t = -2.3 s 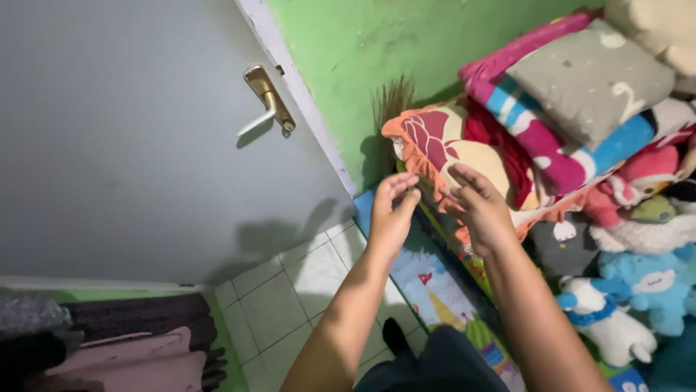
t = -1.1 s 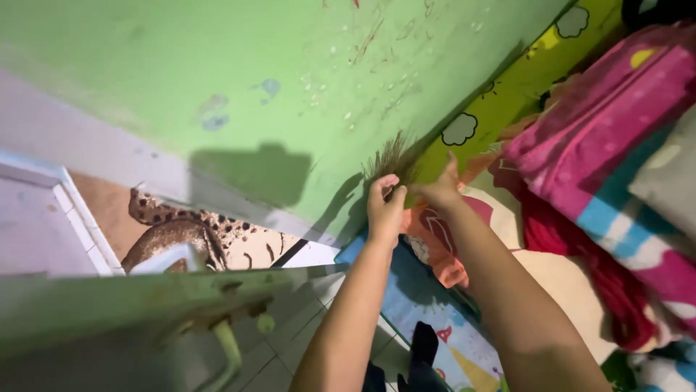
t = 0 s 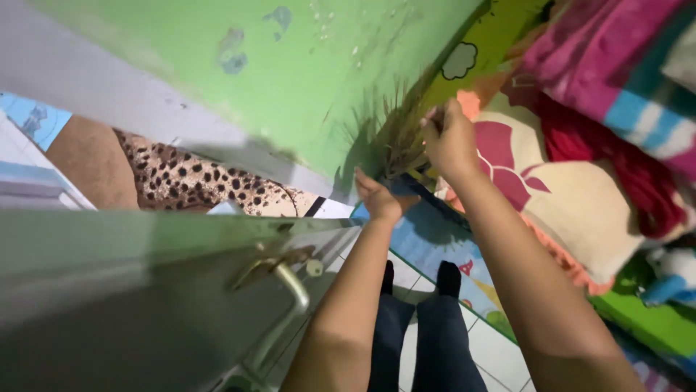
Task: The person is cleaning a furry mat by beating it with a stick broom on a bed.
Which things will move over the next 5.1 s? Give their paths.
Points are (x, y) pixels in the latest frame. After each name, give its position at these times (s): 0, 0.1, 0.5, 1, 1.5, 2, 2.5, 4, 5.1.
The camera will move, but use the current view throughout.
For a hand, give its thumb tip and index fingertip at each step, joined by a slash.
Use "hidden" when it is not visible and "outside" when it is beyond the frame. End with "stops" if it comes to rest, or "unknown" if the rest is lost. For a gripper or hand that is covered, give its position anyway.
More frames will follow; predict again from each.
brown stick broom: (400, 150) (406, 155) (487, 232) outside outside outside outside outside outside
left hand: (418, 194)/(353, 169) (432, 196)/(366, 160) (524, 328)/(472, 230) outside outside outside outside outside outside
right hand: (427, 119)/(439, 116) (441, 126)/(454, 121) (625, 218)/(646, 220) outside outside outside outside outside outside

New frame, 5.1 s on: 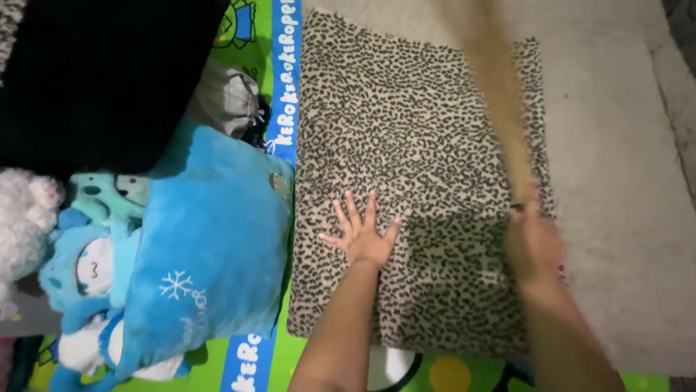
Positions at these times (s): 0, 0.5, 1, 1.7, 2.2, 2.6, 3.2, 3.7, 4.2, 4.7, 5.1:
brown stick broom: (505, 114) (387, 118) (565, 112) (588, 118) (466, 126) (543, 160) (650, 232) (580, 296) (414, 300) outside outside
left hand: (400, 222)/(371, 191) (409, 217)/(378, 179) (403, 214)/(379, 178) (399, 214)/(377, 180) (396, 212)/(374, 176) (394, 217)/(371, 179) (382, 269)/(356, 225) (374, 331)/(353, 287) (367, 374)/(357, 326) outside/(312, 370) outside/(259, 379)
right hand: (510, 213)/(534, 184) (431, 194)/(440, 180) (518, 170)/(556, 157) (551, 161)/(585, 152) (465, 204)/(484, 201) (513, 226)/(541, 212) (592, 321)/(626, 308) outside/(579, 388) outside outside outside

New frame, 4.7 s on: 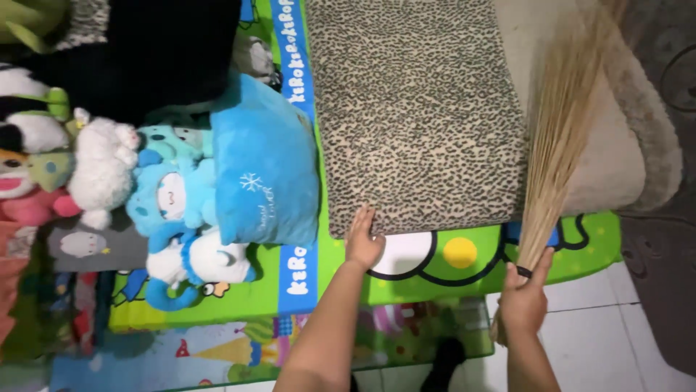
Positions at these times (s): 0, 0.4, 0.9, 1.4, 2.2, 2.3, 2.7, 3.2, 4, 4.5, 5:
brown stick broom: (551, 169) (398, 207) (362, 200) (406, 150) (393, 114) (344, 138) (483, 83) (362, 73) (379, 44) (532, 22) (513, 27)
left hand: (381, 239)/(373, 208) (354, 242)/(337, 219) (355, 237)/(344, 219) (371, 214)/(360, 200) (376, 193)/(363, 180) (377, 188)/(365, 176) (384, 163)/(370, 150) (393, 143)/(367, 126) (409, 121)/(369, 104) (409, 120)/(368, 108) (407, 122)/(365, 110)
right hand: (508, 267)/(553, 251) (399, 300)/(419, 284) (395, 280)/(407, 274) (415, 224)/(434, 213) (425, 195)/(442, 184) (406, 199)/(418, 187) (481, 150)/(502, 157) (417, 122)/(427, 114) (415, 77)/(428, 70) (517, 54)/(528, 62) (514, 81)/(530, 83)

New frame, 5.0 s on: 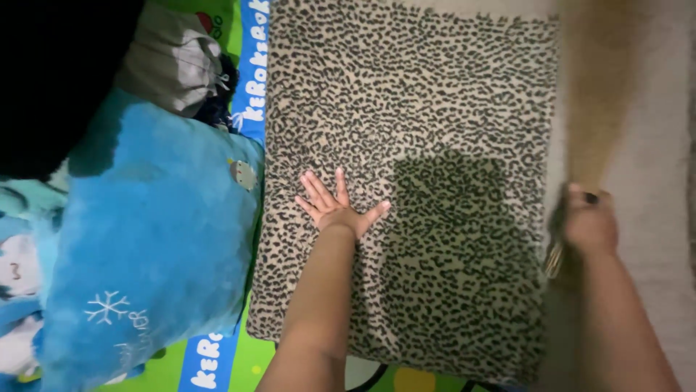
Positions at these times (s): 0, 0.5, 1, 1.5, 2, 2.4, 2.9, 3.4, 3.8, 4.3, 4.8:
brown stick broom: (600, 98) (411, 145) (666, 204) (644, 382) (260, 373) outside outside (230, 246) (426, 236) (270, 161) (453, 150)
left hand: (391, 208)/(336, 168) (376, 209)/(341, 170) (353, 246)/(332, 203) (317, 303)/(301, 253) (248, 383)/(239, 331) (221, 377)/(222, 332) (214, 361)/(217, 318) (242, 317)/(250, 280) (274, 289)/(269, 253) (297, 244)/(291, 211) (317, 214)/(312, 182)
right hand: (573, 186)/(596, 192) (463, 254)/(488, 252) (570, 299)/(568, 305) outside outside outside outside (235, 381)/(270, 369) (370, 320)/(399, 330) (333, 257)/(349, 239) (422, 198)/(444, 203)

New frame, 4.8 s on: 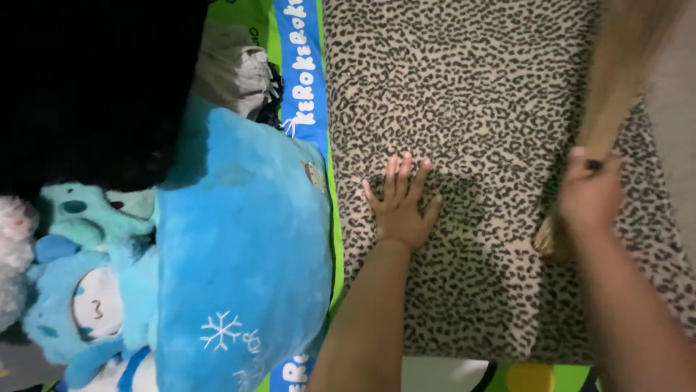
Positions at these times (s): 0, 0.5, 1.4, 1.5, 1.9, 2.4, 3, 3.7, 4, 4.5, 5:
brown stick broom: (614, 82) (613, 68) (679, 61) (641, 40) (619, 40) outside (692, 57) outside outside (574, 285) (446, 317)
left hand: (440, 198)/(427, 161) (432, 197)/(419, 159) (428, 192)/(417, 151) (428, 194)/(418, 151) (426, 188)/(415, 152) (425, 192)/(410, 153) (423, 196)/(410, 155) (408, 274)/(388, 221) (394, 308)/(379, 253) (378, 338)/(369, 294) (382, 369)/(377, 321)
right hand: (577, 151)/(603, 153) (606, 137)/(632, 140) (637, 108)/(651, 123) (606, 101)/(634, 103) (623, 126)/(650, 128) (643, 133)/(670, 148) (641, 134)/(673, 142) (657, 335)/(684, 349) (621, 374)/(629, 376) (530, 354)/(556, 364) outside

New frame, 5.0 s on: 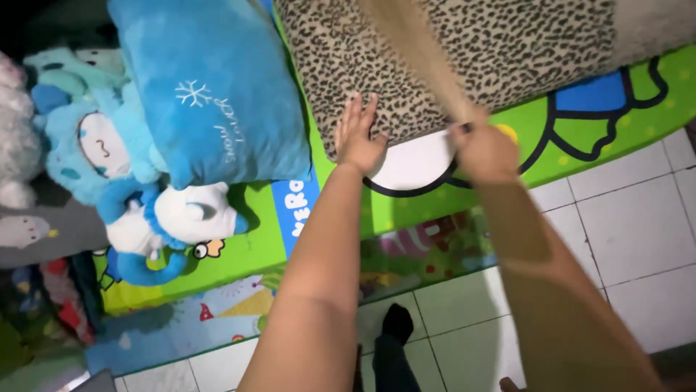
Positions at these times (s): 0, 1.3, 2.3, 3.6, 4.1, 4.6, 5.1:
brown stick broom: (424, 54) outside hidden hidden hidden hidden hidden
right hand: (452, 128)/(474, 113) (523, 67)/(557, 63) unknown

